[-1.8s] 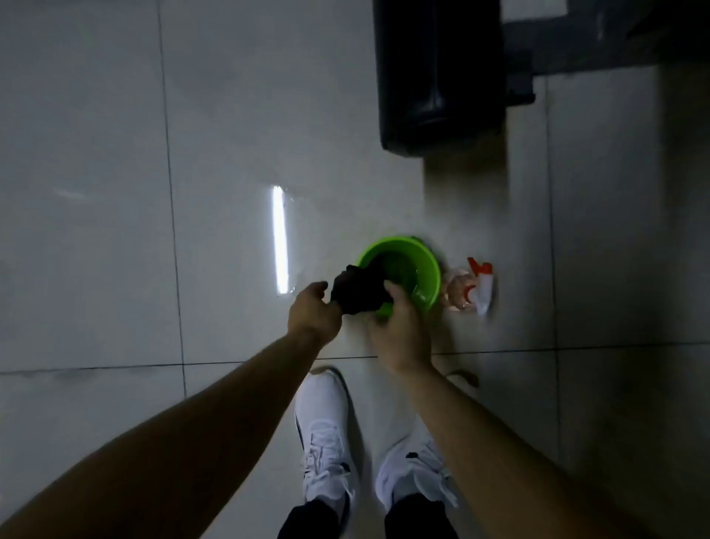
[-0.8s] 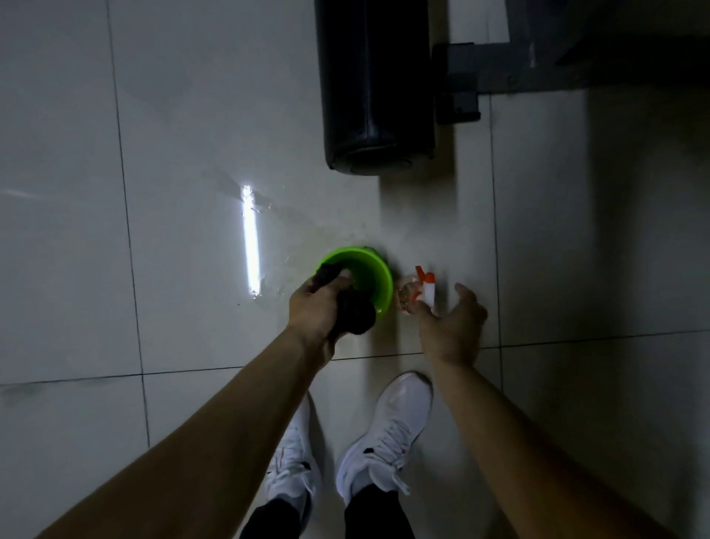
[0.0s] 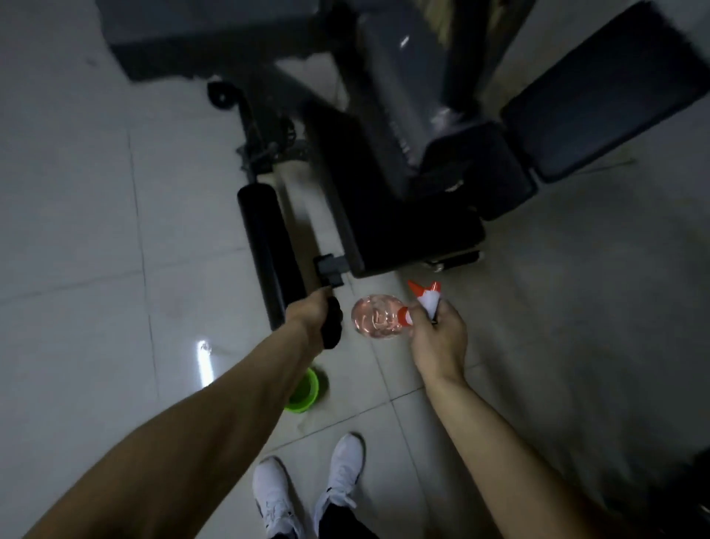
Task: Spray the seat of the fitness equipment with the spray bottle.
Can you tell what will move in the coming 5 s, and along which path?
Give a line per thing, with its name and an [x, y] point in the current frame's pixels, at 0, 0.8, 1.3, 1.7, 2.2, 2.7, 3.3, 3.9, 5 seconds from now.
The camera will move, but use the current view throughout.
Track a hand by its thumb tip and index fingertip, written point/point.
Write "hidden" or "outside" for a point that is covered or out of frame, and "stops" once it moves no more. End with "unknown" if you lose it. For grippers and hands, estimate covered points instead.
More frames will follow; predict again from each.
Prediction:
small dark towel: [332, 322] outside [654, 53] [566, 82] [522, 115] [523, 88] outside outside outside
pink spray bottle with white and red nozzle: [393, 315] outside [677, 157] [585, 169] [532, 210] [574, 151] outside outside hidden
left hand: [331, 295]/[331, 306] outside [681, 11]/[661, 35] [581, 56]/[572, 73] [527, 95]/[528, 102] [525, 54]/[519, 73] outside outside [648, 46]/[625, 45]
right hand: [416, 305]/[413, 305] outside outside/[698, 101] [607, 110]/[598, 123] [546, 160]/[539, 167] [580, 82]/[576, 92] outside outside outside

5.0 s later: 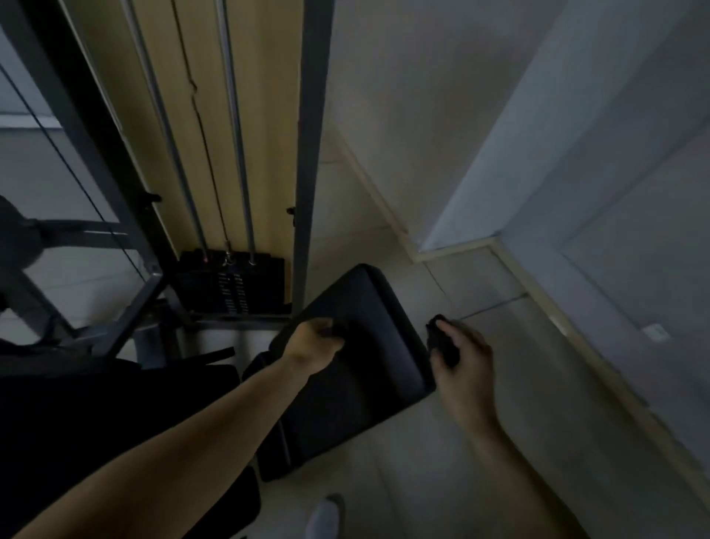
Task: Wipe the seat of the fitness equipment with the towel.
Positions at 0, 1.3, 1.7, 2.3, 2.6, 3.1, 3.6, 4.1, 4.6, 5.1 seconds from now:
small dark towel: [442, 342] [339, 278] [350, 320] [330, 306] [322, 311] [309, 319] [297, 327] [285, 323] [272, 329] [265, 340]
left hand: [343, 341]/[334, 325] [354, 351]/[326, 304] [350, 355]/[325, 306] [336, 360]/[308, 318] [324, 381]/[293, 334] [312, 389]/[282, 344] [307, 389]/[274, 356] [304, 398]/[271, 370] [296, 406]/[273, 375] [294, 411]/[274, 378]
right hand: [431, 349]/[434, 322] [359, 305]/[343, 290] [383, 333]/[354, 325] [358, 317]/[337, 310] [340, 379]/[331, 378] [335, 373]/[319, 367] [315, 342]/[304, 338] [314, 350]/[296, 344] [291, 340]/[278, 332] [283, 348]/[269, 345]

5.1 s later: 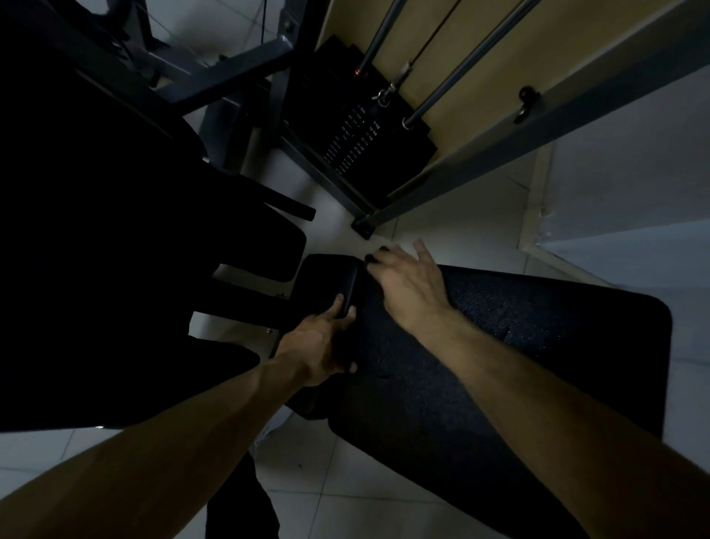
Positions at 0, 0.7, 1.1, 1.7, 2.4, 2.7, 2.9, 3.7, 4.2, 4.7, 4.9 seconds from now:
small dark towel: [377, 256] [377, 264] [376, 323] [373, 421] [407, 443] [378, 451] [487, 480] [406, 440] [515, 526] [654, 501] [697, 348]
left hand: [354, 366]/[352, 303] [311, 376]/[333, 333] [324, 368]/[341, 343] [295, 425]/[310, 385] [299, 432]/[310, 388] [332, 417]/[338, 383] [375, 434]/[365, 387] [372, 430]/[362, 387] [469, 453]/[442, 384] [614, 426]/[578, 344] [629, 425]/[588, 338]
right hand: [393, 285]/[377, 264] [388, 306]/[373, 274] [379, 407]/[352, 401] [415, 457]/[381, 445] [424, 484]/[402, 464] [410, 479]/[385, 454] [530, 536]/[496, 493] [438, 488]/[416, 456] outside/[504, 536] [642, 536]/[663, 489] [683, 373]/[693, 329]

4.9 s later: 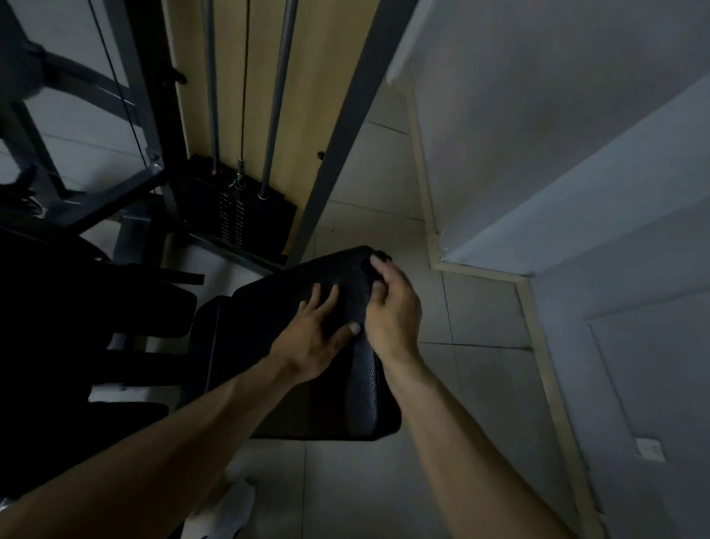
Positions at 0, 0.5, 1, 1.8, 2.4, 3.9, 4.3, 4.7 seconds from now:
small dark towel: [379, 263] [379, 264] [350, 246] [272, 272] [255, 277] hidden hidden hidden
left hand: [360, 325]/[337, 283] [347, 296]/[321, 251] [331, 297]/[314, 246] [254, 320]/[226, 307] [254, 322]/[227, 308] [200, 401]/[210, 375] [177, 451]/[193, 412] [180, 459]/[196, 425]
right hand: [378, 281]/[374, 254] [371, 266]/[382, 241] [359, 241]/[343, 236] [275, 274]/[266, 274] [256, 277]/[247, 279] [233, 333]/[217, 330] [215, 415]/[206, 416] [228, 402]/[211, 403]

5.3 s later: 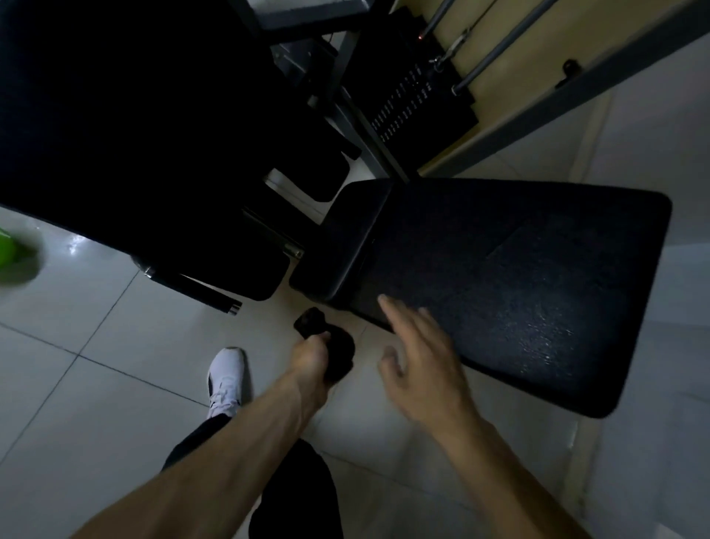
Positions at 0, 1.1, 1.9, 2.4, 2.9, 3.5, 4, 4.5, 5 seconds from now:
small dark towel: [331, 345] [471, 376] [589, 435] outside [665, 262] [638, 204] [516, 263] [421, 255] [359, 246]
left hand: [331, 335]/[340, 340] [447, 346]/[472, 339] [575, 400]/[609, 408] [679, 380]/[674, 375] [569, 317]/[572, 296] [549, 261]/[553, 220] [447, 255]/[461, 237] [357, 246]/[363, 234] [325, 234]/[335, 228]
right hand: [401, 349]/[397, 294] [567, 351]/[564, 326] [682, 434]/[682, 399] [693, 434]/outside [627, 280]/[667, 235] [627, 224]/[658, 180] [504, 331]/[496, 276] [425, 301]/[400, 268] [370, 267]/[351, 241]

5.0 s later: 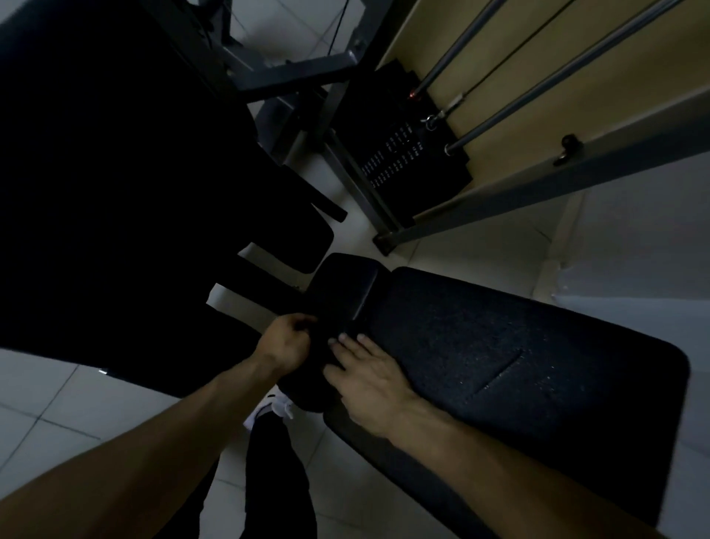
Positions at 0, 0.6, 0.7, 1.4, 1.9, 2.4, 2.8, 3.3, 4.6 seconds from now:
small dark towel: [339, 347] [344, 256] [330, 250] [336, 249] [341, 252] hidden hidden hidden hidden
left hand: [302, 330]/[315, 318] [348, 313]/[317, 291] [347, 314]/[316, 292] [347, 313]/[317, 290] [324, 349]/[302, 311] [321, 352]/[302, 321] [316, 359]/[294, 325] [317, 358]/[292, 321] [323, 357]/[303, 327]
right hand: [351, 374]/[331, 341] [351, 263]/[355, 262] [338, 254]/[342, 259] [341, 261]/[345, 263] [328, 293]/[321, 284] [329, 311]/[323, 291] [316, 303]/[308, 293] [302, 318]/[295, 313] [361, 297]/[340, 288]

